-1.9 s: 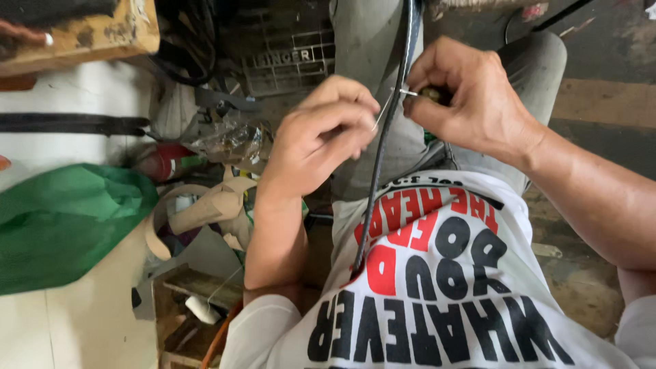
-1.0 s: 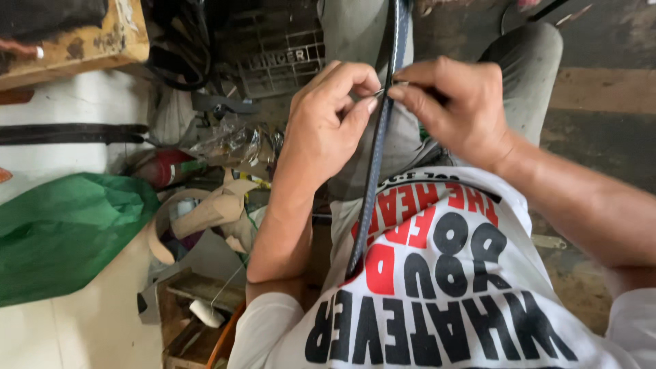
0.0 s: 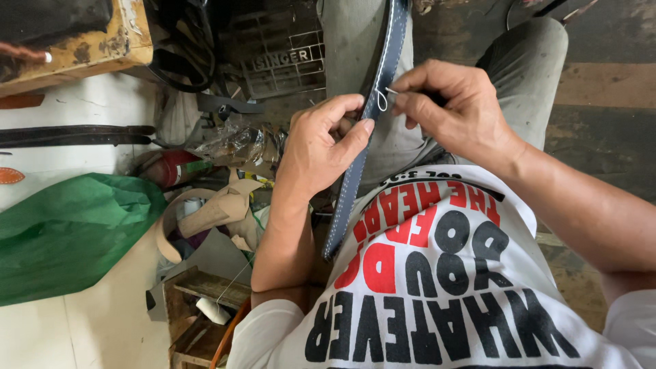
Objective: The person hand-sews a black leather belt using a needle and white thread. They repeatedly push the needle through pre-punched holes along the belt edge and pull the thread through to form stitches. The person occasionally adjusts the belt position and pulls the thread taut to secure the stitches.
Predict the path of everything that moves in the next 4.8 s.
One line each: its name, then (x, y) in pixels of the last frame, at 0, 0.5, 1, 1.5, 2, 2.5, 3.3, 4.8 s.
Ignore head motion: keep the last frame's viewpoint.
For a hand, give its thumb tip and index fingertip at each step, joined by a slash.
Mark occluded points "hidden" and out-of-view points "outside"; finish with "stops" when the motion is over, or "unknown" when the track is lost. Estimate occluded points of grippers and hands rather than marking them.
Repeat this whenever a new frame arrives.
wooden-handled stitching awl: (422, 98) (417, 95) (415, 91) (424, 122) (449, 103) (449, 97) (450, 92) (409, 95)
white thread: (381, 99) (381, 99) (382, 96) (389, 97) (401, 93) (403, 86) (400, 87) (388, 87)
left hand: (369, 124)/(367, 108) (369, 123)/(368, 107) (374, 123)/(369, 105) (368, 91)/(374, 90) (377, 135)/(371, 103) (376, 134)/(373, 103) (373, 137)/(370, 107) (324, 119)/(315, 86)
right hand: (398, 97)/(394, 95) (389, 95)/(385, 95) (386, 90)/(388, 91) (391, 127)/(407, 129) (431, 107)/(440, 106) (428, 100)/(425, 97) (433, 97)/(432, 94) (406, 107)/(398, 61)

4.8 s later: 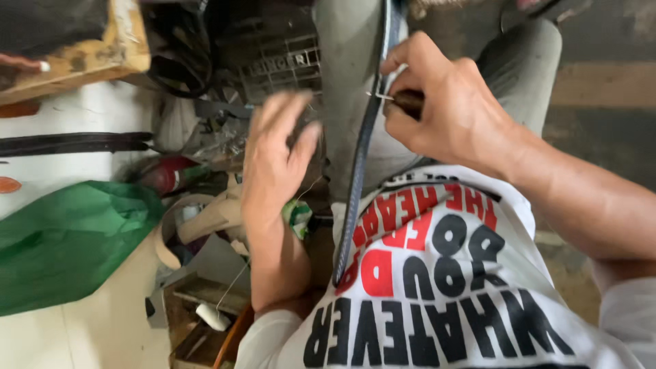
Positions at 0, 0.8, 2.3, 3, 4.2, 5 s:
wooden-handled stitching awl: (403, 100) (406, 96) (404, 118) (403, 101) (409, 101) (403, 122)
white thread: (381, 93) (360, 86) hidden hidden (357, 101) hidden
left hand: (319, 125)/(310, 93) (347, 89)/(353, 93) (369, 142)/(369, 114) (368, 137)/(358, 137) (352, 118)/(360, 132) (378, 144)/(356, 134)
right hand: (400, 112)/(390, 68) (382, 99)/(391, 109) (387, 119)/(380, 110) (388, 110)/(389, 109) (380, 103)/(389, 107) (382, 122)/(373, 119)

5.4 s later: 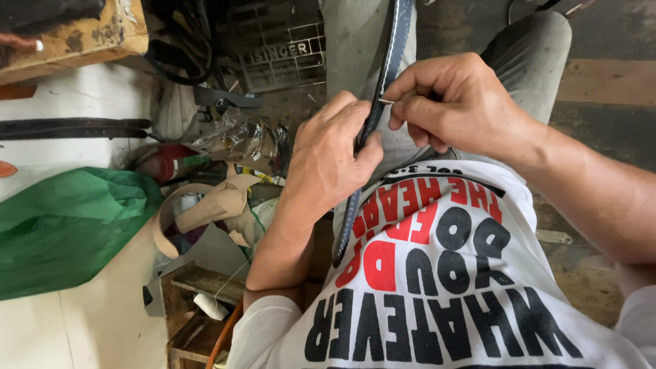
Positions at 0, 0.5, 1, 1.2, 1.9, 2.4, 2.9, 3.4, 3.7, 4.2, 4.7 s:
black leather belt: (371, 123) (367, 124) (380, 122) (385, 117) (374, 123) (377, 118) (376, 116) (376, 117) (377, 117) (376, 125) (377, 123)
wooden-handled stitching awl: (415, 100) (400, 103) (419, 100) (426, 92) (432, 75) (426, 92) (425, 80) (420, 87) (418, 100) (449, 114) (428, 97)
white thread: hidden hidden (366, 125) (372, 141) (373, 89) (388, 88) (386, 81) (383, 85) (389, 82) (391, 92) (393, 89)
left hand: (374, 133)/(360, 135) (365, 135)/(352, 137) (343, 146)/(352, 154) (361, 156)/(370, 159) (351, 106)/(360, 108) (379, 121)/(375, 101) (374, 122)/(371, 106) (375, 123)/(371, 112) (373, 121)/(371, 114) (374, 135)/(373, 109) (374, 142)/(370, 115)
right hand: (401, 105)/(388, 106) (393, 104)/(389, 104) (403, 110)/(402, 95) (396, 92)/(397, 103) (402, 75)/(411, 85) (400, 92)/(397, 97) (393, 82)/(397, 81) (388, 91)/(387, 84) (412, 94)/(407, 95) (443, 127)/(423, 120) (410, 90)/(415, 93)

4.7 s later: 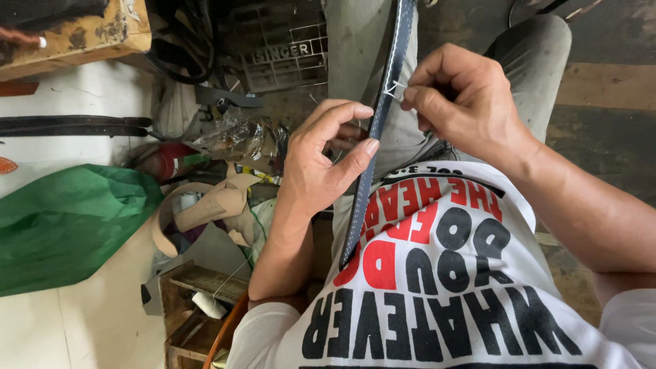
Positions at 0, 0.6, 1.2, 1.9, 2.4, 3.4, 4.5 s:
wooden-handled stitching awl: (428, 97) (426, 99) (417, 99) (415, 97) (416, 94) (420, 129) (412, 105)
white thread: (394, 89) (391, 95) (386, 94) (378, 94) (370, 92) hidden hidden
left hand: (375, 142)/(370, 115) (379, 151)/(376, 108) (356, 114)/(355, 80) (368, 115)/(373, 105) (356, 100)/(367, 91) (357, 115)/(366, 126) (373, 138)/(357, 138)
right hand: (411, 91)/(415, 93) (408, 106)/(402, 106) (403, 108)/(405, 89) (409, 107)/(403, 75) (388, 99)/(395, 109) (390, 133)/(402, 129) (399, 110)/(388, 111)

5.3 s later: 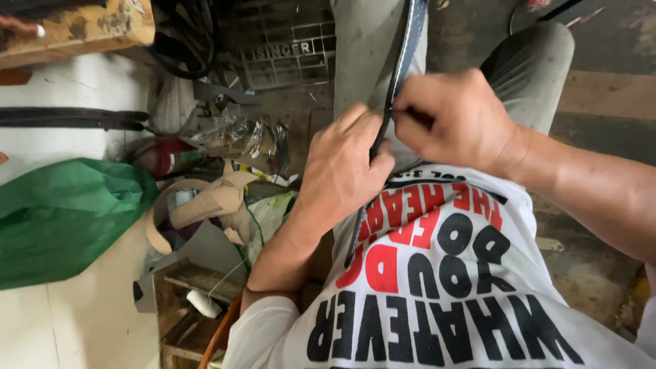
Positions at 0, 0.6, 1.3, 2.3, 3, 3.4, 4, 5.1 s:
black leather belt: (384, 123) (383, 116) (373, 129) (376, 129) (385, 125) (386, 125) (379, 130) (376, 131)
wooden-handled stitching awl: (414, 114) (419, 101) (413, 113) (419, 114) (421, 115) (424, 111) (422, 112) (414, 116)
white thread: hidden (366, 144) (372, 114) hidden hidden (369, 153) (374, 120) hidden
left hand: (381, 145)/(369, 145) (354, 154)/(367, 160) (358, 119)/(363, 123) (378, 144)/(374, 124) (367, 135)/(359, 105) (361, 152)/(370, 143) (362, 122)/(366, 133) (373, 150)/(364, 148)
right hand: (410, 114)/(404, 113) (393, 109)/(395, 113) (382, 110)/(390, 105) (401, 119)/(388, 117) (401, 123)/(408, 103) (398, 111)/(401, 117) (391, 116)/(399, 107) (395, 124)/(397, 122)

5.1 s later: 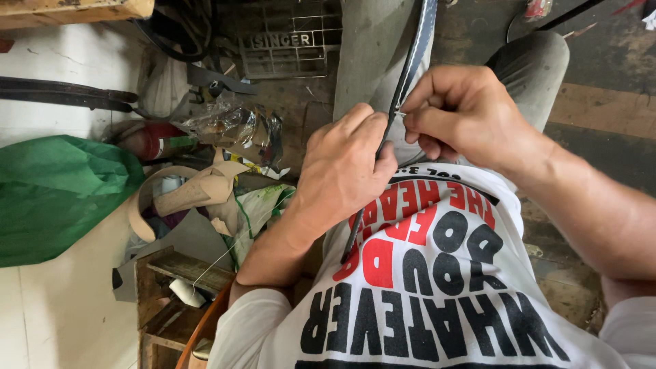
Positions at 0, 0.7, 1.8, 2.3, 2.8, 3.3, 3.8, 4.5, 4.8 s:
black leather belt: (390, 125) (369, 121) (380, 127) (378, 126) (379, 126) (380, 126) (389, 127) (390, 124) (382, 129)
wooden-handled stitching awl: (428, 113) (406, 111) (416, 145) (416, 131) (420, 118) (417, 116) (428, 120) (426, 124) (416, 142)
white thread: hidden (380, 106) hidden hidden hidden hidden (379, 124) (384, 119) hidden
left hand: (385, 145)/(376, 142) (362, 134)/(345, 97) (369, 121)/(378, 117) (390, 150)/(369, 129) (374, 145)/(366, 145) (386, 147)/(374, 139) (362, 150)/(377, 143) (374, 127)/(380, 110) (361, 143)/(367, 148)
right hand: (408, 119)/(410, 118) (388, 117)/(393, 97) (394, 146)/(393, 137) (397, 131)/(388, 119) (401, 122)/(396, 118) (403, 116)/(405, 109) (399, 120)/(404, 127) (394, 124)/(400, 121) (392, 147)/(391, 140)

